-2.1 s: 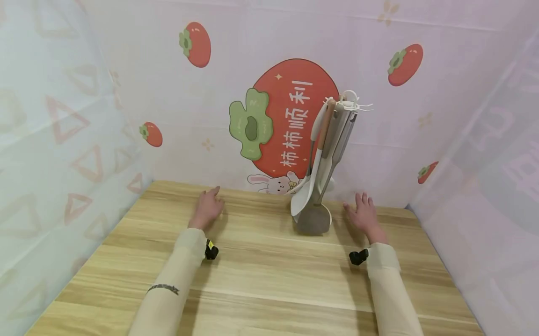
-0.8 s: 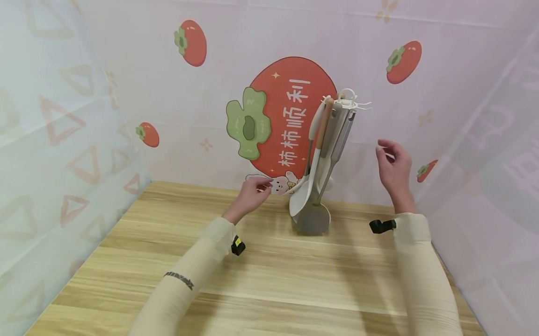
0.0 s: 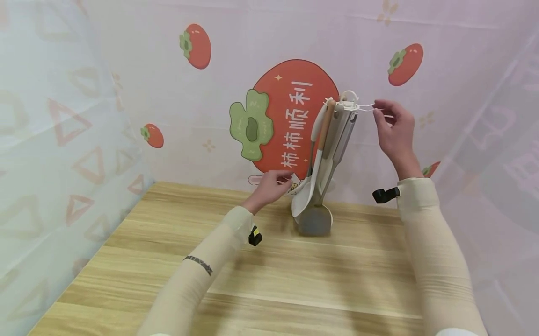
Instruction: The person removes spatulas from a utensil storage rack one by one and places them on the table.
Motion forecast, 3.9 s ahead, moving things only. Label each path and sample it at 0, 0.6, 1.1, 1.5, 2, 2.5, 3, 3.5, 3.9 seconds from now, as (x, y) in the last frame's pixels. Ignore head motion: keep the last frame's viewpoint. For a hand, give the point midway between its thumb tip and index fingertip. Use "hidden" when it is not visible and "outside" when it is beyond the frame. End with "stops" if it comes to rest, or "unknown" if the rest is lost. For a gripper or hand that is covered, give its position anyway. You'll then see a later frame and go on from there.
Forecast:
stainless steel spatula: (328, 183) (328, 183) (328, 183) (328, 183) (328, 183) (328, 183) (307, 175) (305, 173) hidden
left hand: (290, 177) (302, 170) (304, 166) (306, 157) (309, 151) (312, 147) (315, 145) (317, 138) unknown
right hand: (373, 104) (370, 103) (369, 107) (367, 109) (363, 112) (370, 106) (369, 109) (368, 110) unknown

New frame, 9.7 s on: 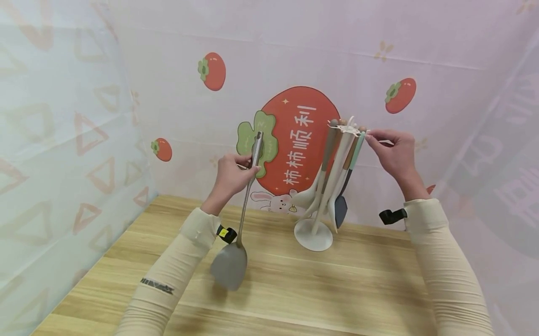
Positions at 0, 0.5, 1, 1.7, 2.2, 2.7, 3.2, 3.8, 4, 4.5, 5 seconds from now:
stainless steel spatula: (243, 213) (245, 229) (247, 242) (248, 249) (249, 252) (249, 253) (250, 254) (250, 255) (250, 255) (249, 259) (250, 260)
left hand: (254, 161) (257, 177) (259, 193) (258, 201) (259, 204) (261, 206) (261, 210) (259, 214) (259, 215) (257, 222) (258, 223)

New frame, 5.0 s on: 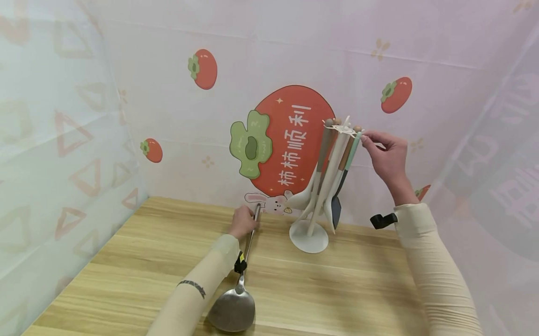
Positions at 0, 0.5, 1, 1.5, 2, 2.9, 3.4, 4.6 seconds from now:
stainless steel spatula: (244, 264) (245, 264) (246, 264) (245, 265) (244, 267) (242, 280) stops
left hand: (253, 226) (255, 229) (255, 231) (255, 231) (253, 228) (249, 205) (275, 182) (306, 173)

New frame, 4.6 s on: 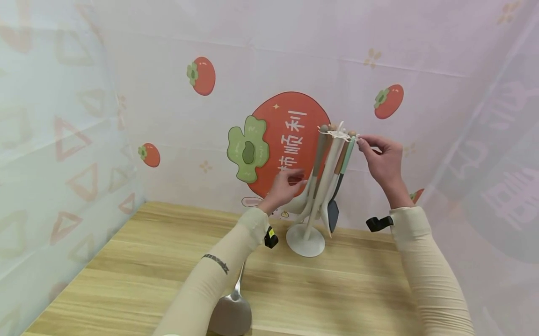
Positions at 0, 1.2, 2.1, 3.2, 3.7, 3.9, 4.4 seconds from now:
white spatula with gray handle: (314, 176) (314, 176) (313, 182) (310, 182) (308, 181) (307, 181) (302, 182)
left hand: (302, 176) (311, 169) (316, 164) (315, 161) (313, 152) (312, 152) (306, 152)

